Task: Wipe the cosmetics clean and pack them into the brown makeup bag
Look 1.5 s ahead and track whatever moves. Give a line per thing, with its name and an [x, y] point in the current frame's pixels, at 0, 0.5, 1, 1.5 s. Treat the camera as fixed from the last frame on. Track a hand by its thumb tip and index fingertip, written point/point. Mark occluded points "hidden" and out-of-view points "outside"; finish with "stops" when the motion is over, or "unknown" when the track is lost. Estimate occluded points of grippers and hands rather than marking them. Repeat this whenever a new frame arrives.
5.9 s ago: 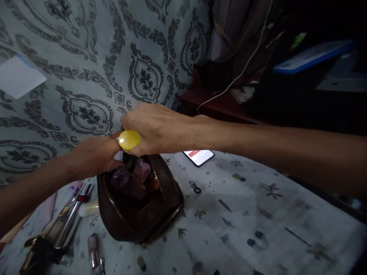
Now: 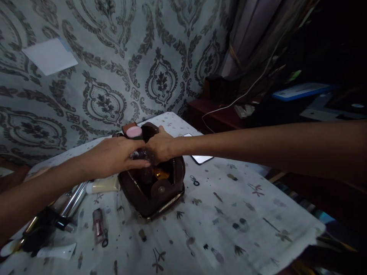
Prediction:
left hand: [146, 163]/[139, 154] [140, 163]/[134, 158] [139, 162]/[137, 154] [147, 170]/[148, 174]
right hand: [153, 164]/[149, 154] [150, 165]/[150, 156] [150, 147]/[148, 152] [160, 150]/[165, 156]

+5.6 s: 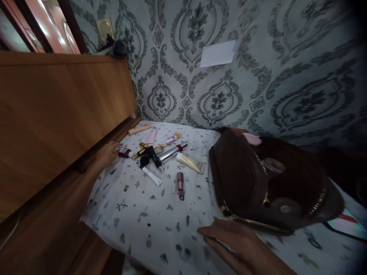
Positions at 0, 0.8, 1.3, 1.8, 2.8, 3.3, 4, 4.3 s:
dark red bottle with white cap: [123, 152] [131, 144] [187, 185] [188, 192] [184, 199] [178, 196] [186, 196] [197, 194]
white wipe: hidden hidden [180, 192] [186, 185] [169, 191] [168, 188] [177, 195] [192, 191]
left hand: [119, 149]/[123, 145] [138, 150]/[138, 140] [190, 179]/[186, 174] [191, 184]/[190, 168] [179, 171]/[182, 181] [171, 165]/[175, 177] [179, 176]/[185, 171] [191, 193]/[194, 175]
right hand: [214, 250]/[197, 241] [168, 206]/[162, 200] [189, 199]/[187, 178] [192, 197]/[185, 185] [192, 204]/[177, 201] [184, 207]/[174, 191] [194, 198]/[180, 189] [195, 196]/[194, 189]

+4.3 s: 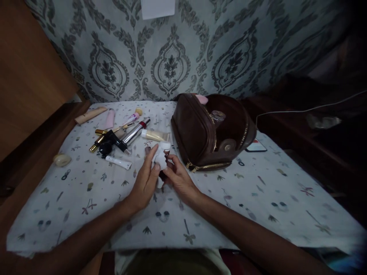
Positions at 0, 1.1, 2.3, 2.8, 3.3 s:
dark red bottle with white cap: [164, 162] [161, 158] [163, 170] [169, 162] [167, 162]
white wipe: [159, 160] [153, 159] [153, 176] [162, 165] [150, 179]
left hand: [157, 162]/[158, 145] [155, 157]/[155, 144] [157, 161]/[161, 146] [162, 170]/[171, 152] [152, 155]/[154, 148]
right hand: [162, 165]/[161, 158] [169, 158]/[161, 158] [158, 176]/[159, 160] [168, 162]/[161, 156] [162, 174]/[166, 152]

